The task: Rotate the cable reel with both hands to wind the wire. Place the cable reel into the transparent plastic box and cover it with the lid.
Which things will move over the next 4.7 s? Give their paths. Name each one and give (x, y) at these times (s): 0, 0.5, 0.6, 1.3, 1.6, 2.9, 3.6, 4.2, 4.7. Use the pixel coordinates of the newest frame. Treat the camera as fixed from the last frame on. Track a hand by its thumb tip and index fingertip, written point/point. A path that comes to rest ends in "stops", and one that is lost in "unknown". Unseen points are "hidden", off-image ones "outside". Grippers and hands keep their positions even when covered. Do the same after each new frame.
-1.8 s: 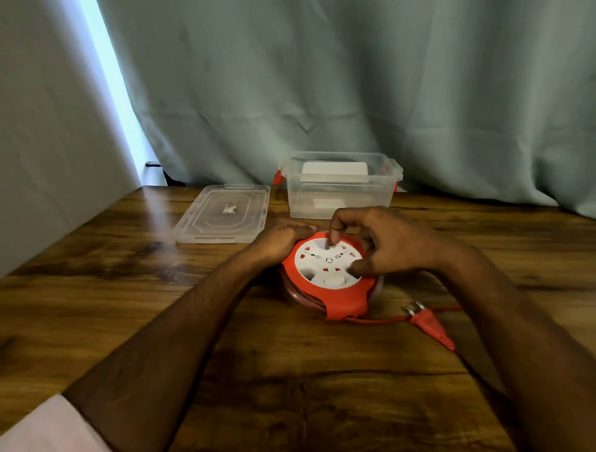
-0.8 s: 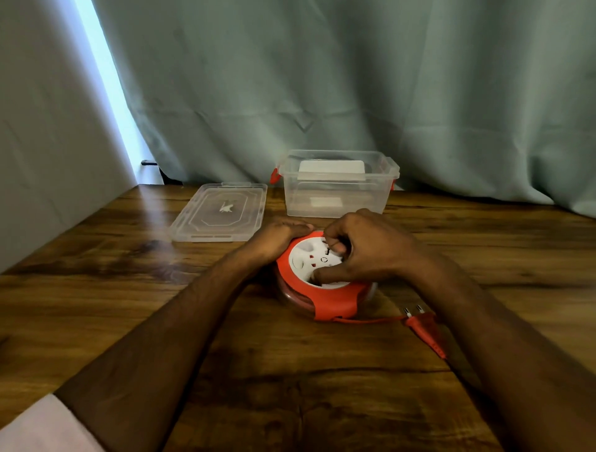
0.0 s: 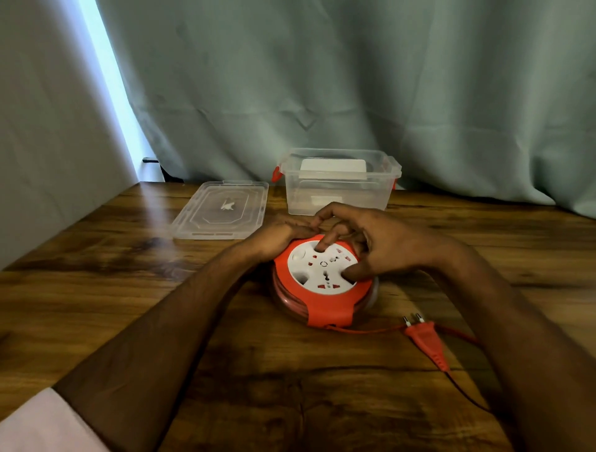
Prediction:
red and white cable reel: (325, 278) (325, 277) (325, 278) (327, 275) (328, 275) (329, 272) (329, 278) (338, 335) (338, 335)
left hand: (314, 230)/(325, 234) (314, 227)/(325, 233) (315, 226)/(325, 231) (312, 226)/(320, 232) (314, 226)/(321, 230) (312, 225)/(319, 229) (323, 230)/(324, 240) (340, 248)/(338, 251) (311, 183)/(282, 160)
right hand: (345, 275)/(316, 225) (320, 283)/(338, 251) (316, 281)/(343, 257) (339, 265)/(325, 242) (334, 284)/(332, 235) (326, 279)/(339, 245) (328, 227)/(341, 222) (356, 229)/(362, 234) (373, 184)/(394, 166)

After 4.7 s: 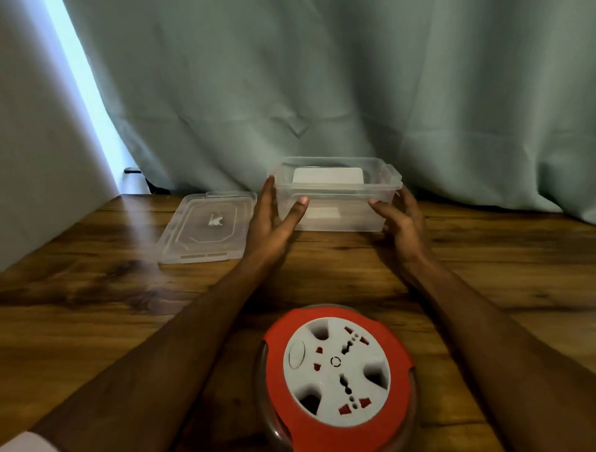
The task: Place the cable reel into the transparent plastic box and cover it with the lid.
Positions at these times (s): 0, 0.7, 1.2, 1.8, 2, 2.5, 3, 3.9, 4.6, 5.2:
red and white cable reel: (337, 380) (337, 380) (327, 383) (345, 133) (311, 184) (305, 241) (308, 250) stops
clear plastic box with red latches: (335, 195) (324, 248) (333, 249) (332, 251) (333, 251) (328, 254) (328, 251) (329, 258) (328, 260) (325, 260)
clear plastic lid: (210, 226) (210, 226) (210, 226) (210, 226) (210, 226) (210, 226) (213, 225) (323, 182) (326, 214) (323, 217)
left hand: (304, 200)/(272, 174) (223, 215)/(231, 224) (246, 214)/(241, 197) (243, 209)/(240, 195) (241, 207)/(238, 196) (240, 209)/(241, 198) (234, 253)/(235, 235) (235, 127)/(253, 141) (270, 203)/(250, 213) (308, 217)/(296, 191)
right hand: (370, 200)/(392, 178) (408, 232)/(410, 243) (339, 375)/(356, 352) (344, 122)/(358, 23) (308, 175)/(293, 109) (310, 225)/(308, 192) (413, 203)/(407, 207) (446, 220)/(442, 197) (404, 217)/(419, 203) (427, 219)/(418, 217)

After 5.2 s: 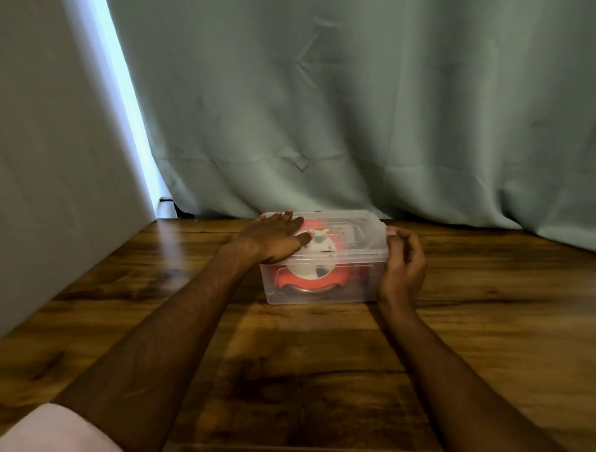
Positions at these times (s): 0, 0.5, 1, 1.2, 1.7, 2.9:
red and white cable reel: (312, 256) (312, 256) (312, 256) (312, 256) (312, 256) (308, 227)
clear plastic box with red latches: (323, 264) (325, 263) (323, 262) (319, 263) (320, 263) (320, 233)
clear plastic lid: (323, 234) (325, 235) (322, 234) (319, 235) (319, 234) (319, 208)
left hand: (310, 232)/(301, 213) (311, 232)/(302, 213) (276, 209)/(274, 207) (274, 217)/(275, 235) (264, 228)/(258, 232) (296, 247)/(277, 212)
right hand: (392, 231)/(389, 230) (383, 234)/(396, 227) (390, 233)/(395, 224) (395, 233)/(391, 225) (397, 234)/(392, 226) (352, 255)/(361, 214)

